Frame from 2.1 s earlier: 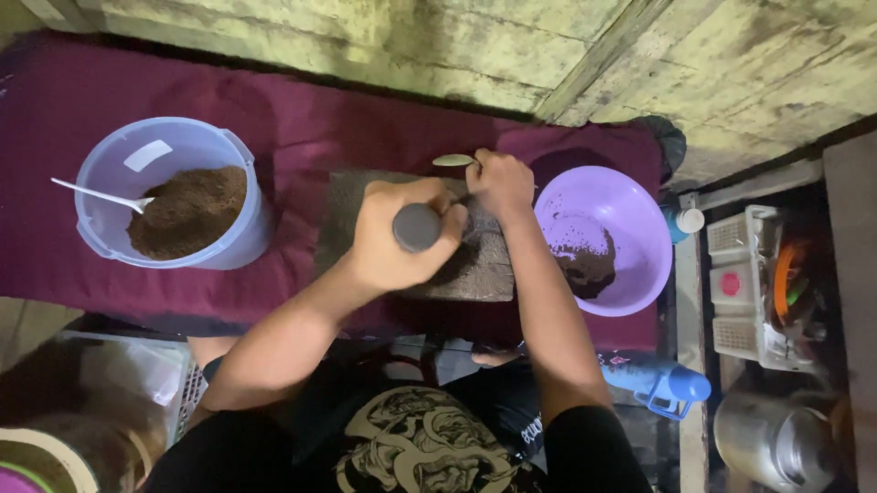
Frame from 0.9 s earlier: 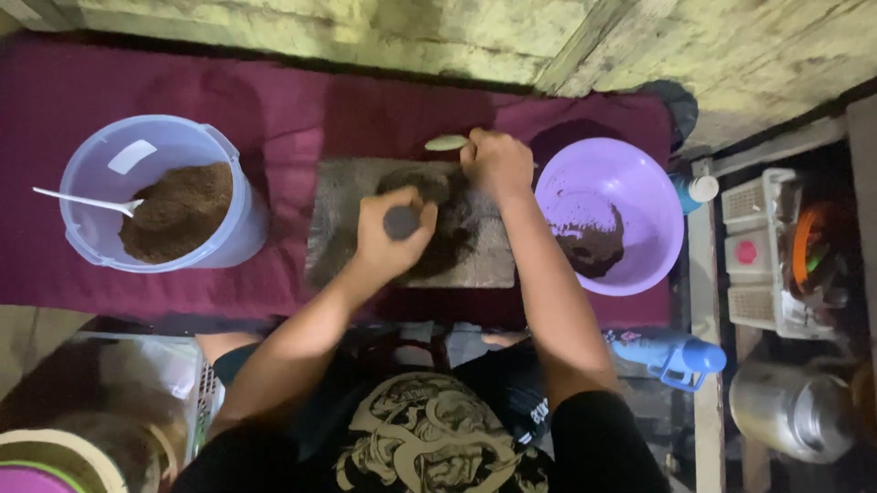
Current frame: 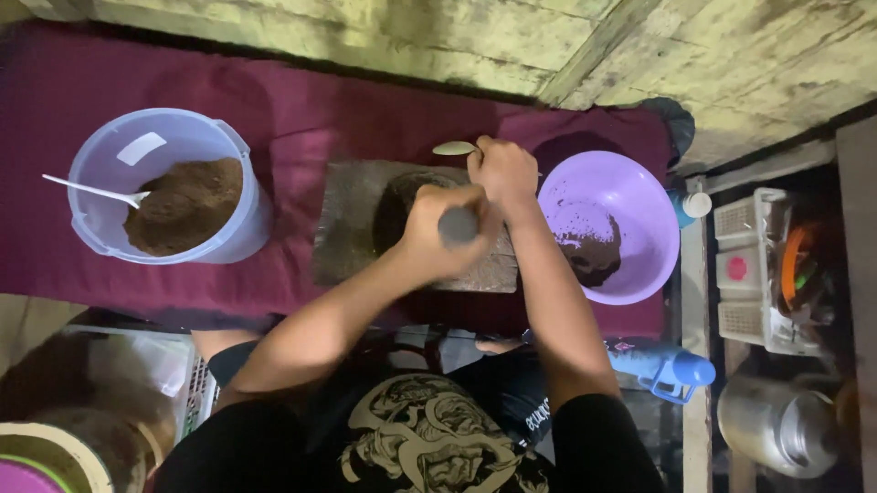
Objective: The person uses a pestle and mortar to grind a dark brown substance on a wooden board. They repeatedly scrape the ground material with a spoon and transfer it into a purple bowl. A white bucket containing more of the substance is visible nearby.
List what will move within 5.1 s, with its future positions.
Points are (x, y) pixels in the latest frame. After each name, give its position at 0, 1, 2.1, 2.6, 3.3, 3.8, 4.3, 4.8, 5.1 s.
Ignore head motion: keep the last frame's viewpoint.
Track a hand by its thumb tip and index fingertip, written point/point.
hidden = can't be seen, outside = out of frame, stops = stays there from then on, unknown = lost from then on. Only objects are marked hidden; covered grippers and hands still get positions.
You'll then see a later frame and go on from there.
long dark gray pestle: (456, 226) (421, 244) (446, 167) (385, 215) (442, 234) (490, 206) (478, 173) (430, 173) (370, 216)
left hand: (496, 226)/(474, 231) (463, 224)/(437, 247) (462, 160)/(453, 177) (414, 199)/(408, 222) (473, 221)/(458, 238) (515, 211)/(503, 215) (504, 180)/(490, 182) (454, 166)/(438, 190) (405, 198)/(401, 220)

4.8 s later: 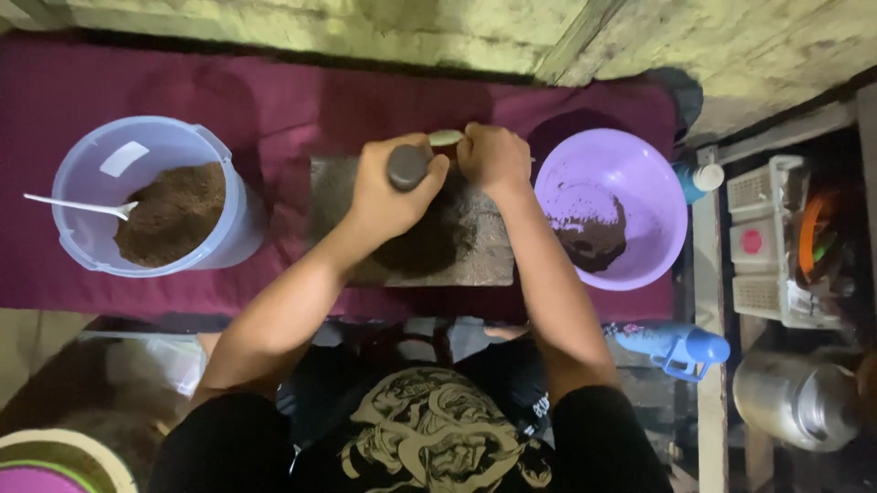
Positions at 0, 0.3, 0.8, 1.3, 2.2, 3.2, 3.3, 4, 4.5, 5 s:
long dark gray pestle: (407, 170) (350, 217) (399, 239) (431, 223) (417, 236) (402, 221) (401, 199) (401, 182) (375, 113) (384, 133)
metal spoon: (455, 137) (455, 144) (456, 146) (457, 140) (453, 137) (454, 135) (455, 135) (454, 136) (459, 134) (444, 172)
left hand: (433, 160)/(417, 188) (385, 197)/(382, 219) (430, 225)/(421, 245) (458, 214)/(444, 229) (463, 214)/(439, 233) (437, 205)/(415, 229) (435, 196)/(423, 214) (424, 186)/(407, 174) (378, 42)/(369, 41) (383, 74)/(384, 79)
right hand: (465, 145)/(470, 153) (468, 147)/(470, 153) (470, 146)/(471, 152) (470, 146)/(472, 153) (466, 147)/(469, 154) (468, 145)/(471, 153) (467, 145)/(471, 151) (470, 144)/(470, 152) (473, 140)/(477, 148) (460, 181)/(445, 148)

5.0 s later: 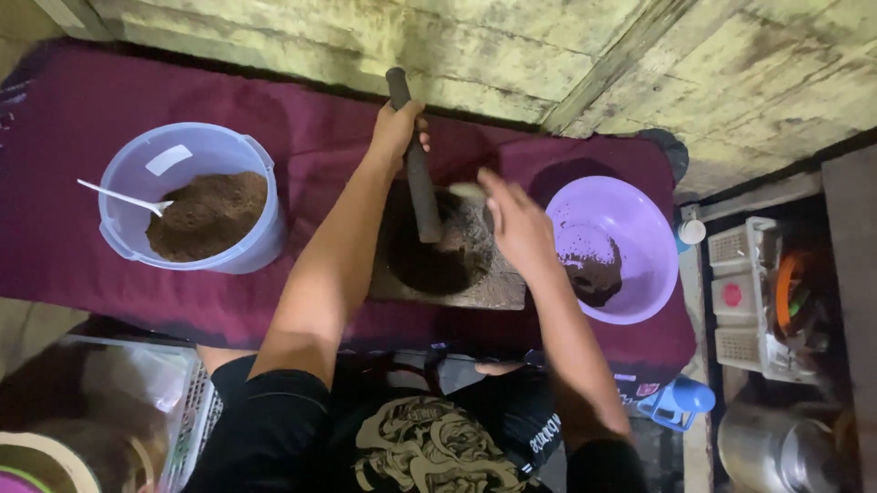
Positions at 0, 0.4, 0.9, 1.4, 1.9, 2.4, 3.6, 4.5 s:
metal spoon: (474, 192) (460, 224) (465, 241) (459, 236) (456, 238) (457, 239) (456, 242) (470, 225)
right hand: (488, 201)/(477, 170) (477, 239)/(457, 217) (485, 248)/(464, 229) (478, 245)/(460, 229) (477, 241)/(463, 232) (484, 246)/(463, 228) (484, 247)/(462, 231) (480, 249)/(482, 238)

